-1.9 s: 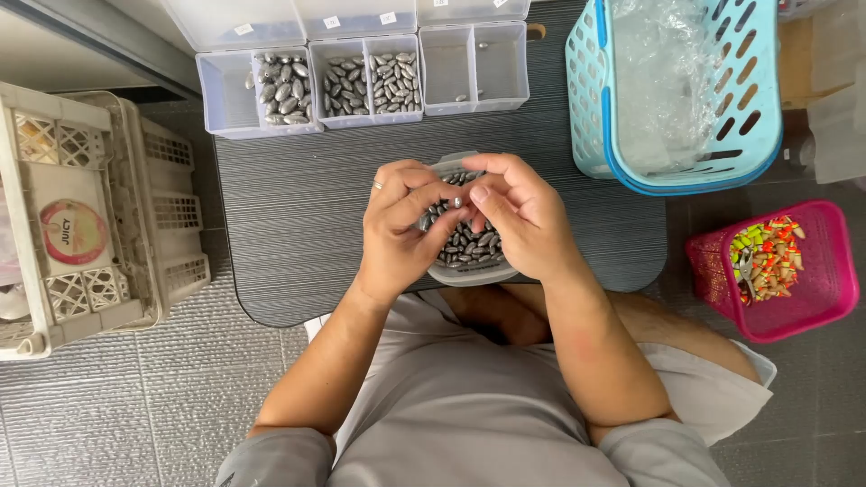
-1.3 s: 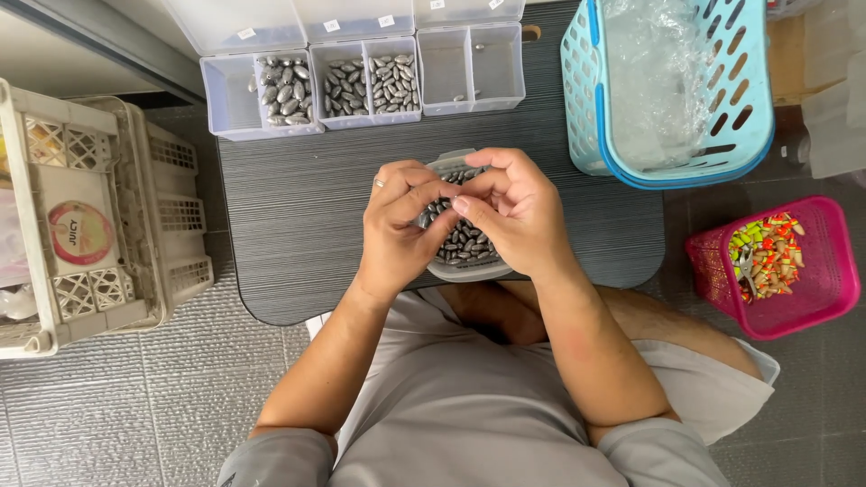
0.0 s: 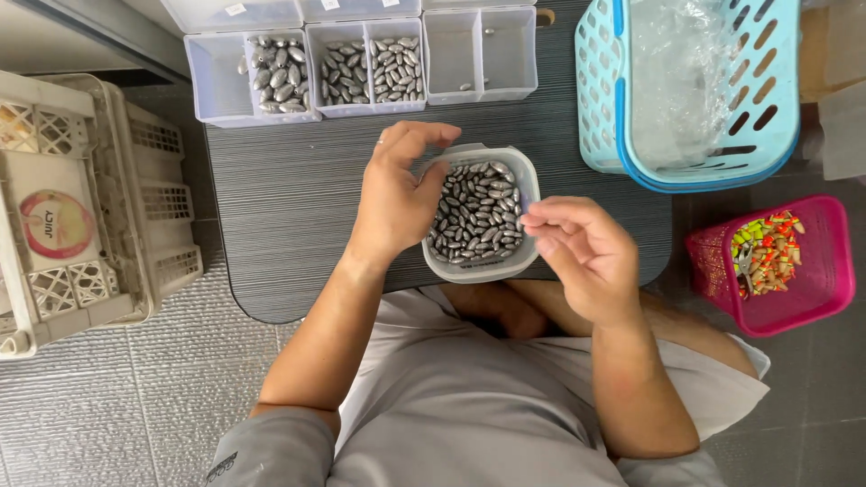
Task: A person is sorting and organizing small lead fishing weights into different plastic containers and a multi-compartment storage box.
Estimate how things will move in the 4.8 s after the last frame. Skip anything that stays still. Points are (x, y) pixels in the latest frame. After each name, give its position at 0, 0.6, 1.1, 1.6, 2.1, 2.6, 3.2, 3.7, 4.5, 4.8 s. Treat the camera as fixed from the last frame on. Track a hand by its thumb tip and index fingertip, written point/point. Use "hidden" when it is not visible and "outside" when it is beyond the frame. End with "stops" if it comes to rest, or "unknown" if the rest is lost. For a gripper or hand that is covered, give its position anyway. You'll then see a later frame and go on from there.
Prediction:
small oval lead weight: hidden hidden hidden (468, 219) (461, 219) (433, 172) (421, 177) hidden hidden hidden
left hand: (445, 164)/(457, 132) (437, 167)/(446, 135) (462, 210)/(460, 179) (485, 227)/(475, 204) (485, 218)/(472, 206) (453, 178)/(431, 164) (444, 161)/(460, 137) (445, 163)/(463, 134) (441, 164)/(462, 142) (434, 161)/(459, 141)
right hand: (539, 237)/(538, 209) (460, 194)/(463, 206) (464, 204)/(470, 207) (482, 215)/(472, 217) (473, 211)/(465, 220) (507, 198)/(490, 201) (477, 195)/(474, 180) (483, 184)/(484, 197) (458, 180)/(459, 194) (460, 181)/(458, 202)

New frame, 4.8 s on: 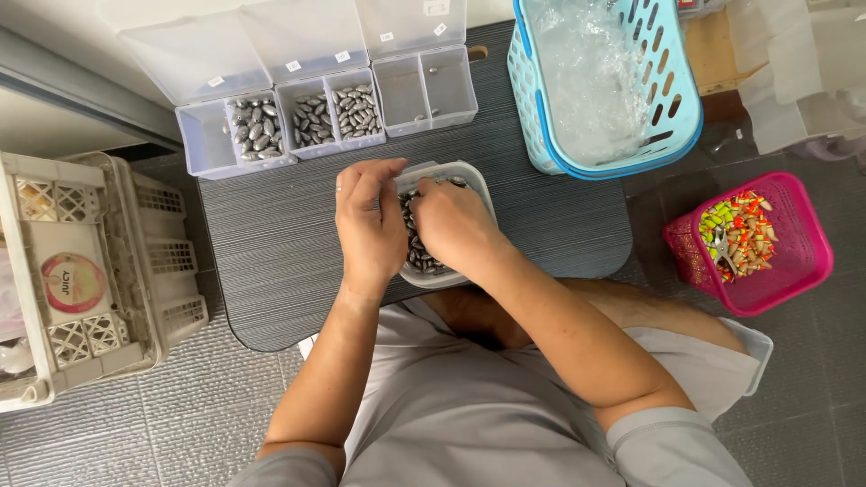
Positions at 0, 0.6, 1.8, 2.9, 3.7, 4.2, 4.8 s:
small oval lead weight: hidden (427, 219) (419, 217) (381, 178) (375, 180) (380, 186) (384, 193)
tiny oval lead weight: (419, 118) (419, 118) (419, 118) (419, 118) (408, 162) (401, 188) (409, 201)
left hand: (388, 182)/(405, 161) (439, 237)/(426, 206) (429, 218)/(416, 203) (396, 183)/(379, 168) (387, 192)/(370, 172) (393, 192)/(378, 175) (395, 195)/(383, 179)
right hand: (419, 198)/(422, 218) (434, 219)/(428, 218) (434, 216)/(426, 219) (428, 218)/(419, 215) (413, 114)/(412, 112) (403, 179)/(397, 160) (404, 186)/(396, 175)

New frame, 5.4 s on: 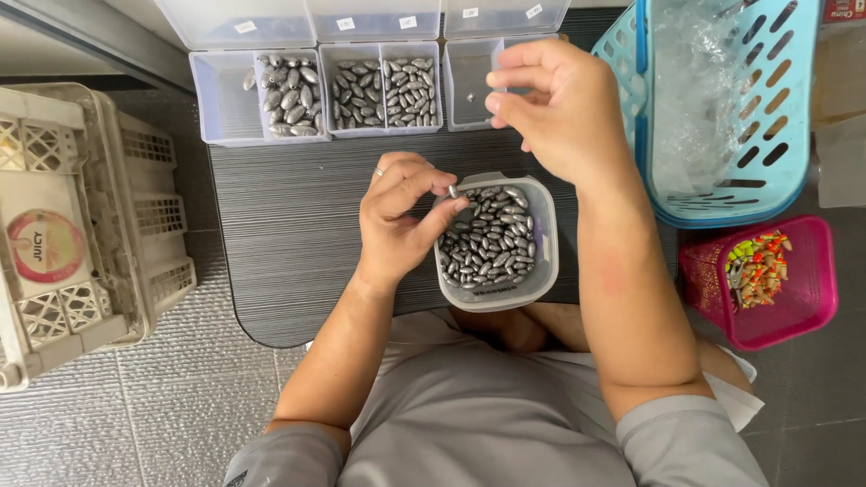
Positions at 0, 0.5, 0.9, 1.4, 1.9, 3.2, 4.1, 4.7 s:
left hand: (464, 204)/(452, 186) (428, 103)/(416, 88) (328, 63)/(316, 46) (449, 200)/(460, 176) (446, 205)/(468, 168) (508, 287)/(500, 258) (505, 244)/(502, 236) (401, 113)/(408, 95)
right hand: (500, 108)/(503, 73) (504, 213)/(506, 205) (503, 214)/(505, 203) (516, 199)/(510, 191) (538, 226)/(534, 217) (520, 239)/(513, 225) (533, 245)/(521, 223) (480, 268)/(484, 238)

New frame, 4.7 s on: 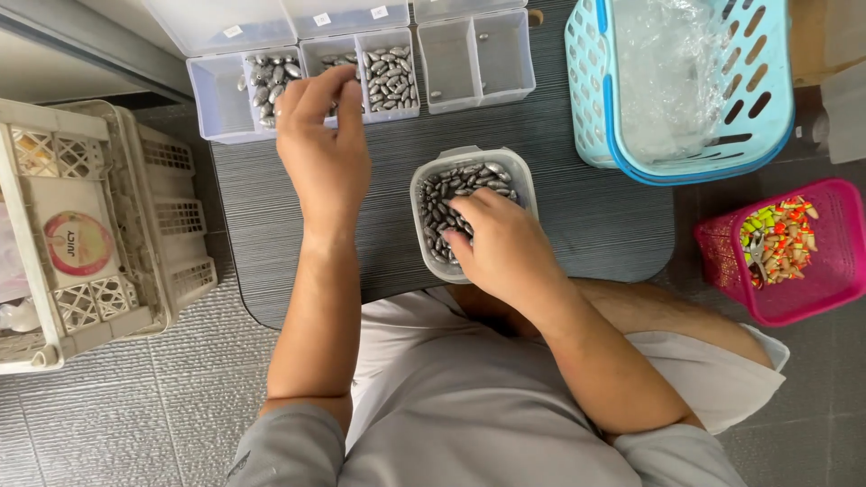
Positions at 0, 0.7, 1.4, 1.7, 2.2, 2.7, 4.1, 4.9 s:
small oval lead weight: hidden hidden (461, 210) (457, 210) (424, 177) (438, 184) hidden hidden
left hand: (353, 90)/(357, 73) (419, 202)/(434, 186) (464, 223)/(448, 192) (464, 213)/(452, 203) (441, 181)/(420, 170) (453, 189)/(430, 176) (431, 169)/(426, 153) (486, 225)/(472, 202)
right hand: (450, 236)/(451, 207) (443, 238)/(452, 239) (470, 211)/(451, 201) (470, 211)/(450, 205) (487, 184)/(459, 178) (482, 190)/(456, 192) (453, 212)/(461, 214) (484, 201)/(470, 206)

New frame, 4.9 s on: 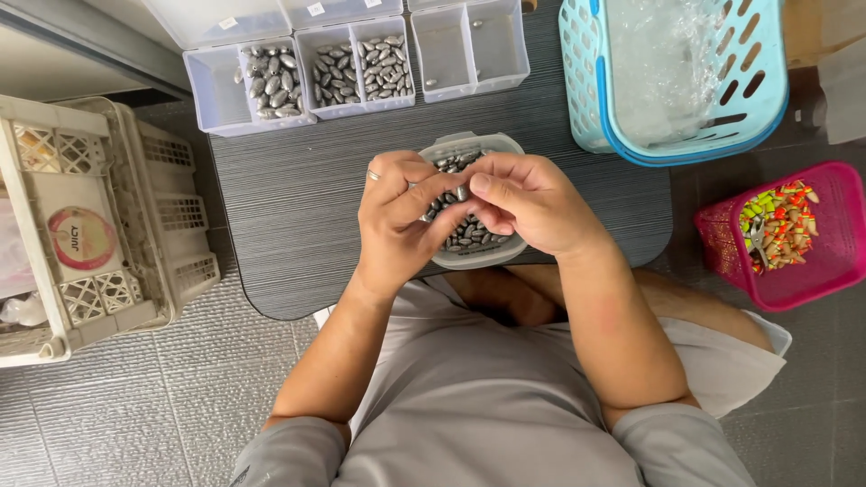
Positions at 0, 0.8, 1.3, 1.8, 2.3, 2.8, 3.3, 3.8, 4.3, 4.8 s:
small oval lead weight: (461, 193) (458, 194) (455, 195) (411, 159) hidden hidden hidden hidden hidden hidden
left hand: (478, 202)/(463, 178) (474, 197)/(462, 180) (471, 201)/(456, 180) (431, 168)/(410, 145) (374, 129)/(356, 101) (420, 169)/(414, 149) (418, 173)/(412, 152) (448, 239)/(417, 188) (463, 218)/(455, 200) (463, 217)/(456, 199)
right hand: (477, 181)/(463, 187) (469, 184)/(461, 212) (469, 193)/(467, 219) (469, 203)/(454, 188) (464, 208)/(451, 193) (450, 193)/(442, 191) (445, 189)/(449, 200) (462, 207)/(453, 197) (469, 205)/(453, 202) (461, 211)/(456, 207)

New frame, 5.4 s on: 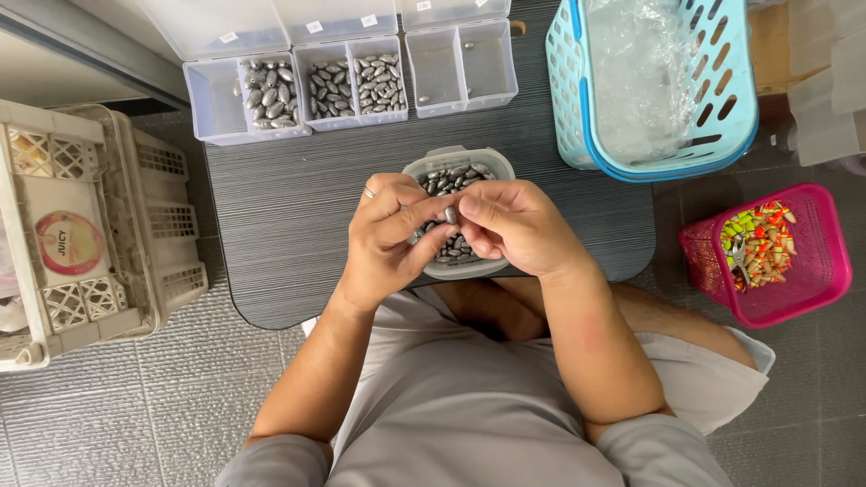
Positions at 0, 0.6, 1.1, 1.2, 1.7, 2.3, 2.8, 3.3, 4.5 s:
small oval lead weight: (451, 215) (446, 210) (424, 195) (373, 159) hidden hidden hidden hidden hidden
left hand: (456, 220)/(451, 197) (455, 218)/(448, 191) (439, 204)/(426, 174) (389, 167)/(372, 144) (352, 133)/(332, 99) (497, 368)/(490, 365) (491, 383)/(486, 377) (473, 405)/(473, 393) (403, 110)/(402, 107)
right hand: (464, 204)/(456, 220) (469, 193)/(461, 218) (459, 203)/(448, 213) (453, 211)/(442, 214) (447, 222)/(443, 218) (559, 246)/(556, 238) (523, 298)/(520, 290) (491, 353)/(489, 342) (424, 206)/(434, 199)

